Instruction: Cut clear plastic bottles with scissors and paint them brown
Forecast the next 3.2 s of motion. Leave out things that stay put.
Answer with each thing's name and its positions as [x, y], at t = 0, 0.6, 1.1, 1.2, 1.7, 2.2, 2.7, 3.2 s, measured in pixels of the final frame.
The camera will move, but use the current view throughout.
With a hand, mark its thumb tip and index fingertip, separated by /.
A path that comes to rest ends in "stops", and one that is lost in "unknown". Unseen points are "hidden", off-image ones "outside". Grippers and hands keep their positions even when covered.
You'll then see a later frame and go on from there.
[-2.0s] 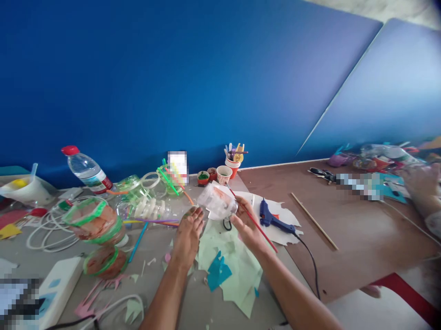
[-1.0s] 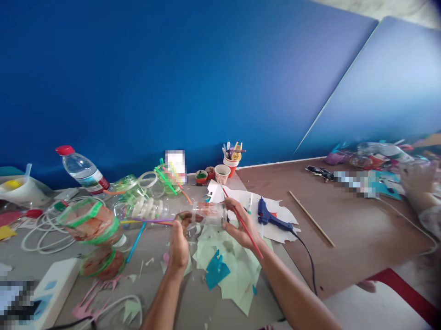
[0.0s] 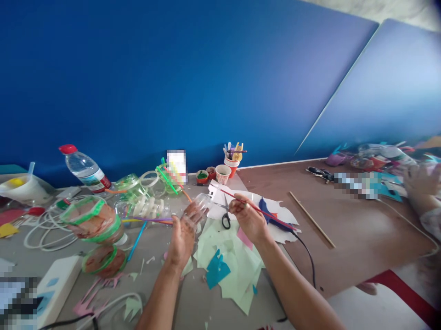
clear cut plastic bottle section: [196, 210] [192, 208] [191, 207] [192, 207] [191, 205] [185, 206] stops
red paintbrush: [252, 205] [251, 212] [248, 216] [248, 217] [246, 217] [245, 218] [244, 216] [246, 208]
left hand: [174, 213]/[197, 205] [174, 218]/[196, 208] [170, 217]/[191, 203] [171, 218]/[191, 202] [165, 215]/[190, 200] [156, 214]/[179, 196] [165, 215]/[185, 199] [162, 213]/[185, 200]
right hand: [245, 204]/[235, 197] [243, 205]/[235, 207] [237, 210]/[230, 214] [236, 211]/[229, 215] [231, 212]/[225, 215] [233, 212]/[227, 215] [230, 212]/[225, 215] [242, 202]/[235, 206]

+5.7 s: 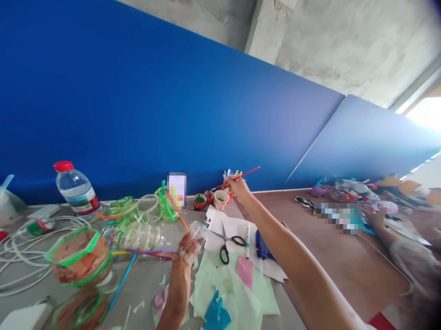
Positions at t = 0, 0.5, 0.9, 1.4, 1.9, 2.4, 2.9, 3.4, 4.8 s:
clear cut plastic bottle section: [194, 241] [194, 243] [193, 241] [194, 240] [189, 240] [185, 239] [192, 241] [187, 237] [185, 238]
red paintbrush: hidden [242, 233] [243, 242] [242, 250] [241, 252] [242, 252] [247, 251] [245, 251] [246, 248]
left hand: [178, 248]/[188, 234] [173, 251]/[191, 236] [169, 250]/[191, 233] [179, 255]/[192, 231] [162, 250]/[185, 230] [153, 249]/[180, 228] [162, 248]/[188, 230] [155, 249]/[183, 229] [152, 248]/[180, 231]

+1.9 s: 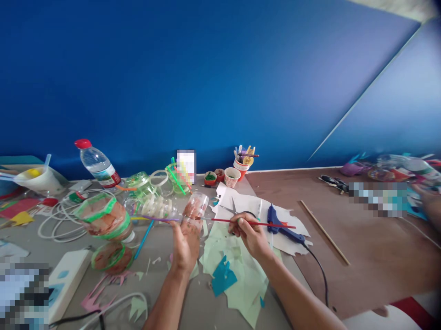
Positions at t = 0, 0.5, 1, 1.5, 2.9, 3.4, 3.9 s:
red paintbrush: [247, 223] [248, 223] [253, 222] [251, 222] [253, 220] [259, 220] [254, 220]

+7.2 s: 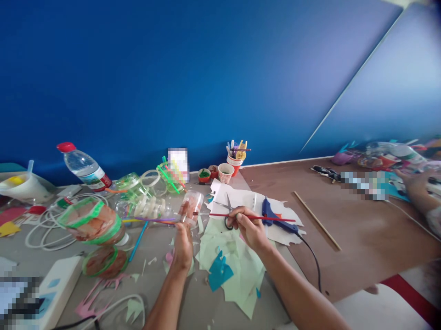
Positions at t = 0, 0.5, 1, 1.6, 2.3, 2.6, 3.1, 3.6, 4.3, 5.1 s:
red paintbrush: [247, 217] [247, 218] [249, 216] [250, 215] [254, 213] [254, 212] [252, 210] [255, 207] [252, 209] [251, 211]
right hand: [236, 214]/[230, 217] [236, 216]/[230, 219] [238, 214]/[233, 217] [241, 212]/[235, 216] [242, 212]/[238, 216] [242, 210]/[237, 214] [243, 206]/[239, 210] [244, 205]/[241, 208] [243, 206]/[239, 210] [240, 210]/[234, 214]

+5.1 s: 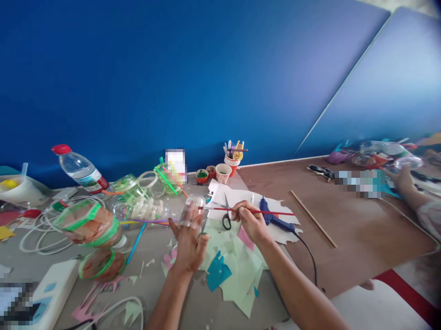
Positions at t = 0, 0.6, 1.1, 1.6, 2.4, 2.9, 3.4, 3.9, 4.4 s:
clear cut plastic bottle section: [193, 213] [195, 213] [192, 212] [191, 211] [188, 211] [187, 210] [206, 219] [216, 226] [214, 223]
right hand: [237, 210]/[232, 213] [240, 206]/[235, 209] [239, 206]/[236, 209] [239, 204]/[236, 208] [242, 205]/[237, 208] [239, 206]/[235, 208] [238, 204]/[229, 200] [231, 209]/[222, 205] [231, 212]/[225, 201]

